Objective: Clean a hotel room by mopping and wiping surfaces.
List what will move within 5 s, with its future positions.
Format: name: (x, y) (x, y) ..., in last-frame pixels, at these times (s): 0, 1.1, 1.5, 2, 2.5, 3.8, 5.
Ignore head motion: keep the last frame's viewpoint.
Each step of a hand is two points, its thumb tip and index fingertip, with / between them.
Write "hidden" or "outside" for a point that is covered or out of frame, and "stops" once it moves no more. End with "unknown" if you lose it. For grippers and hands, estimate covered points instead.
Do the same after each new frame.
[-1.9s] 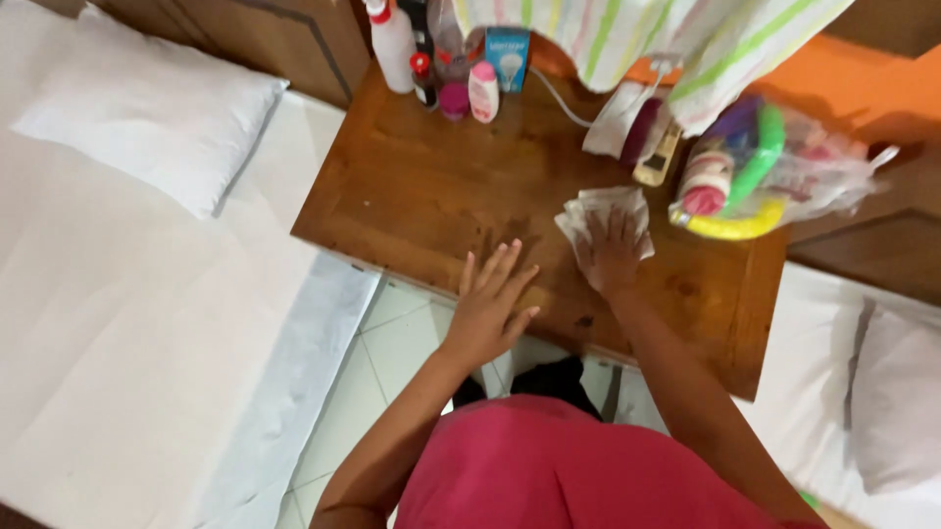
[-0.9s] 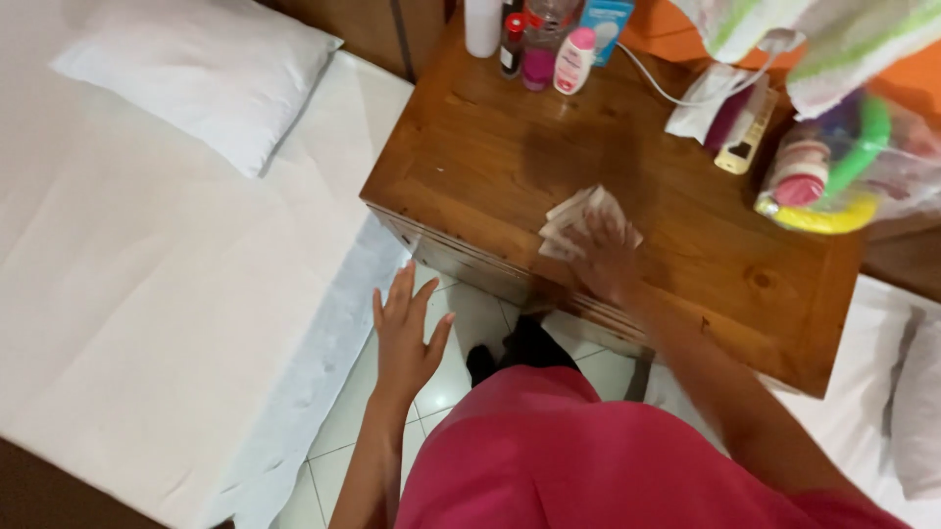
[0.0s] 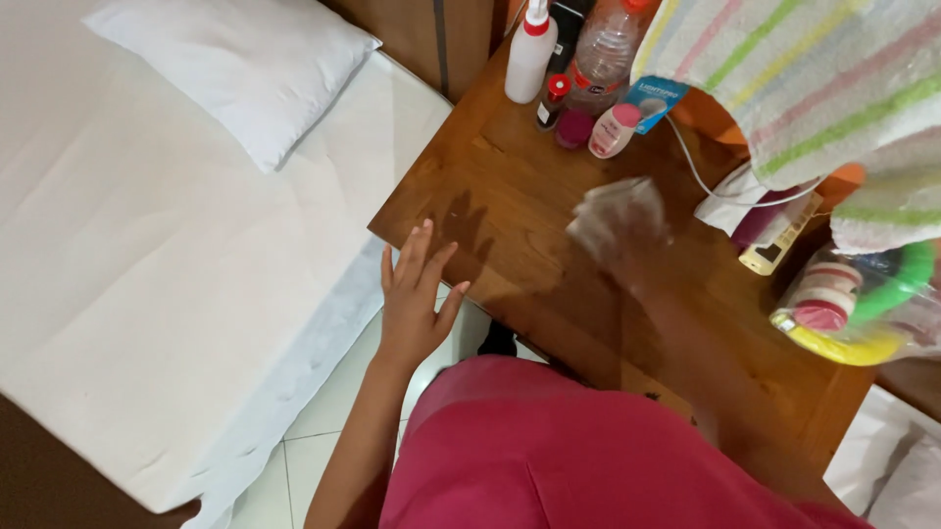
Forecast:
off-white cleaning cloth: (619, 217) (469, 135) (425, 216) (482, 116) (474, 221) (423, 249) (462, 115)
white spray bottle with red trigger: (531, 51) (531, 51) (531, 51) (531, 51) (531, 51) (318, 227) (222, 193)
left hand: (464, 282)/(452, 246) (343, 250)/(328, 218) (320, 221)/(308, 192) (316, 210)/(310, 181) (424, 157)/(425, 120) (340, 215)/(336, 218) (243, 205)/(245, 207)
right hand: (592, 241)/(598, 209) (452, 157)/(450, 137) (391, 241)/(402, 239) (454, 132)/(476, 129) (466, 255)/(465, 228) (416, 281)/(411, 256) (446, 136)/(453, 103)

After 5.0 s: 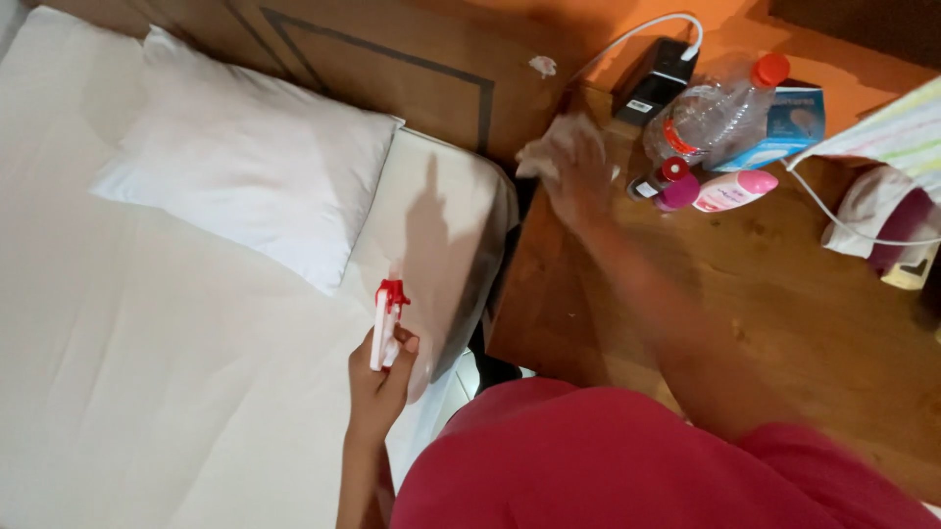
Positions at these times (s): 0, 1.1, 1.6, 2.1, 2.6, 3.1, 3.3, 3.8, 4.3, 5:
off-white cleaning cloth: (562, 153) (595, 288) (677, 298) (596, 271) (752, 303) (696, 334) (700, 304) (688, 295) (702, 313) (676, 309)
white spray bottle with red trigger: (390, 335) (537, 148) (595, 110) (601, 118) stops
small dark bottle with red cap: (656, 179) (656, 179) (656, 179) (656, 179) (645, 193) (643, 212) (653, 262) (766, 419) (785, 444) (707, 415)
left hand: (412, 339)/(410, 338) (550, 141)/(535, 119) (595, 94)/(605, 78) (601, 99)/(606, 68) (603, 202)/(600, 170) (612, 206)/(597, 188) (624, 248)/(617, 253) (671, 336)/(662, 305) (673, 350)/(689, 318) (660, 337)/(655, 326)
right hand: (546, 178)/(548, 142) (585, 323)/(581, 285) (642, 318)/(661, 289) (584, 302)/(584, 269) (722, 308)/(750, 285) (692, 346)/(680, 318) (710, 318)/(703, 281) (696, 320)/(642, 302) (713, 331)/(674, 290) (693, 334)/(654, 301)

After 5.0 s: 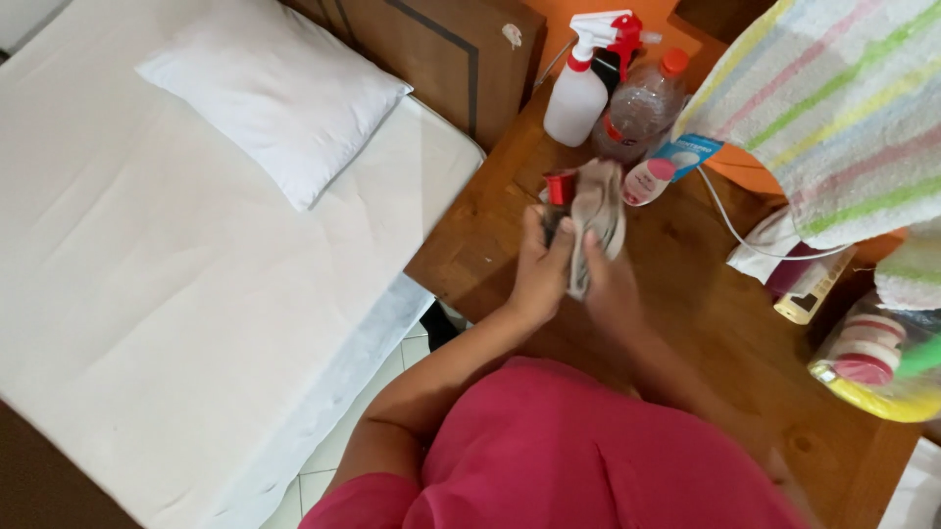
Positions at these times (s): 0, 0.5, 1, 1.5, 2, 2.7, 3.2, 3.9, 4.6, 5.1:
off-white cleaning cloth: (595, 217) (600, 206) (603, 280) (652, 291) (619, 279) (644, 248) (655, 250) (656, 268) stops
small dark bottle with red cap: (556, 207) (569, 177) (558, 133) (613, 119) (601, 131) (627, 123) stops
white lotion bottle with pink cap: (647, 181) (647, 181) (647, 181) (647, 181) (647, 181) (647, 181) (647, 181) (651, 189) (592, 131) (592, 127)
left hand: (568, 218)/(571, 219) (550, 189)/(587, 187) (563, 142)/(577, 145) (605, 162)/(608, 132) (591, 171)/(602, 145) (552, 150)/(545, 118) (566, 162)/(561, 127) (645, 201)/(653, 171) (592, 140)/(595, 115) (583, 138)/(592, 109)
right hand: (600, 232)/(583, 216) (607, 211)/(597, 200) (627, 279)/(612, 274) (661, 296)/(654, 286) (598, 284)/(599, 268) (617, 265)/(625, 234) (641, 273)/(640, 239) (640, 275)/(643, 259) (603, 282)/(630, 249) (602, 281)/(630, 248)

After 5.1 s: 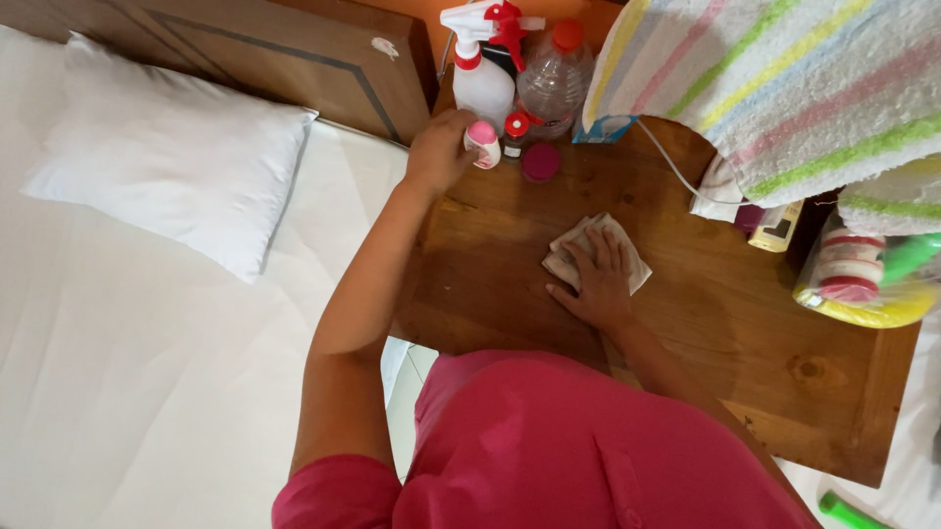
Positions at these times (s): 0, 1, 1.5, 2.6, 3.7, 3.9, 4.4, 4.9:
off-white cleaning cloth: (597, 256) (594, 255) (593, 256) (583, 189) (610, 289) (659, 173) (602, 269) (647, 268)
small dark bottle with red cap: (515, 137) (511, 149) (510, 154) (521, 163) stops
small magenta jar: (540, 162) (540, 162) (540, 162) (525, 271) (520, 286) (501, 310) (490, 348) (438, 419)
left hand: (478, 155)/(475, 124) (510, 146)/(515, 127) (507, 156)/(514, 131) (527, 283)/(527, 253) (513, 278)/(516, 261) (488, 299)/(494, 283) (467, 328)/(484, 316) (415, 394)/(435, 373)
right hand: (550, 288)/(566, 245) (546, 287)/(562, 245) (546, 287)/(564, 244) (571, 209)/(564, 181) (647, 190)/(636, 167) (663, 175)/(650, 157) (650, 206)/(648, 182) (632, 277)/(632, 251)

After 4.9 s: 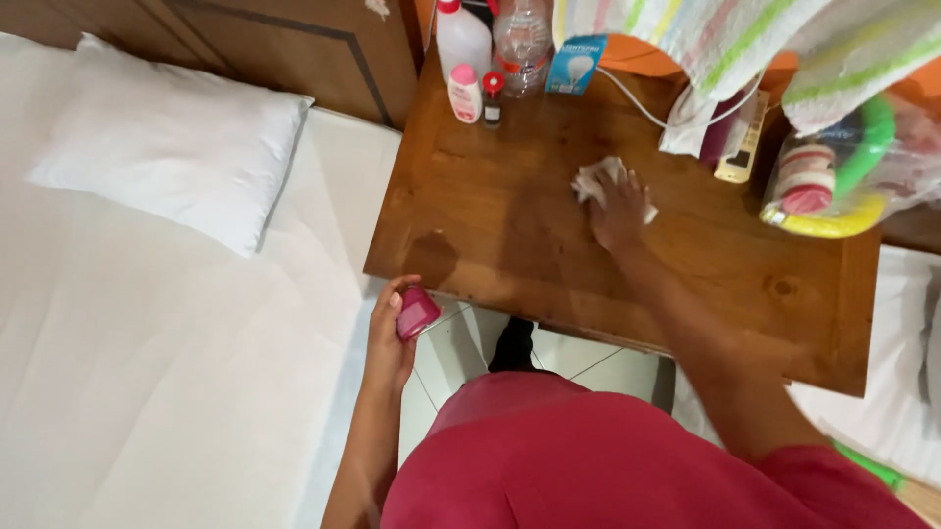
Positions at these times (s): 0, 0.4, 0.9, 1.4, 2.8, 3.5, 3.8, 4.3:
off-white cleaning cloth: (610, 188) (567, 299) (608, 280) (803, 353) (725, 332) (689, 258) (644, 210) (597, 230)
small magenta jar: (416, 312) (416, 370) (439, 402) (518, 383) (733, 322) (659, 286) (611, 253) (564, 249)
left hand: (393, 291)/(413, 277) (397, 353)/(413, 339) (427, 385)/(436, 361) (512, 364)/(517, 344) (713, 296)/(723, 293) (661, 265)/(642, 230) (620, 242)/(584, 200) (600, 271)/(563, 171)
right hand: (597, 198)/(596, 174) (575, 300)/(558, 288) (602, 289)/(589, 268) (776, 364)/(799, 337) (727, 339)/(706, 317) (699, 263)/(681, 236) (664, 205)/(639, 190) (611, 233)/(598, 220)

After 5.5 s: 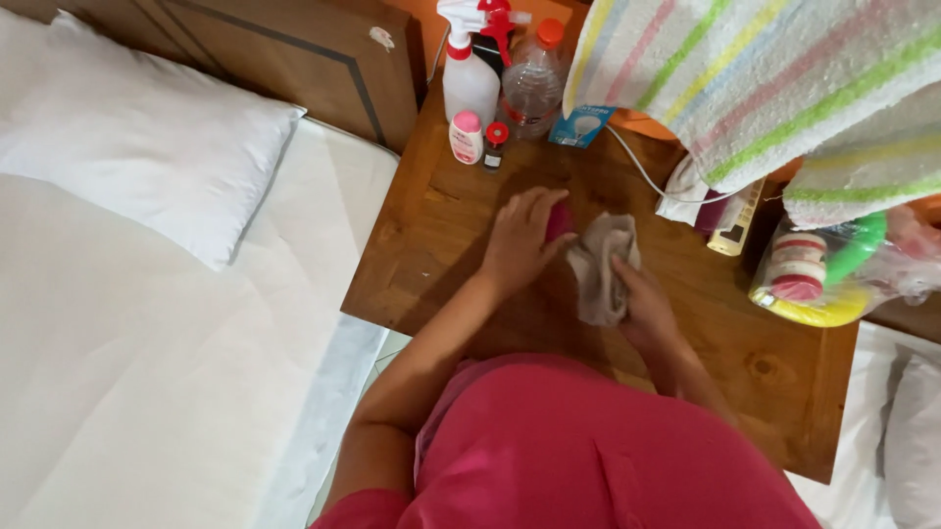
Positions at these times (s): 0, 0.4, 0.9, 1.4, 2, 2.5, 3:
off-white cleaning cloth: (603, 267) (604, 277) (601, 240) (538, 266) (420, 210) (587, 217) (668, 165)
small magenta jar: (557, 222) (551, 204) (545, 184) (539, 167) stops
left hand: (573, 238)/(561, 192) (548, 187)/(559, 164) (543, 174)/(544, 159) (467, 292)/(461, 267) (370, 351)/(351, 338) (410, 299)/(399, 282) (448, 315)/(440, 298)
right hand: (617, 256)/(595, 253) (592, 284)/(586, 272) (592, 256)/(591, 222) (543, 272)/(514, 267) (416, 234)/(395, 209) (577, 235)/(573, 213) (648, 164)/(685, 154)

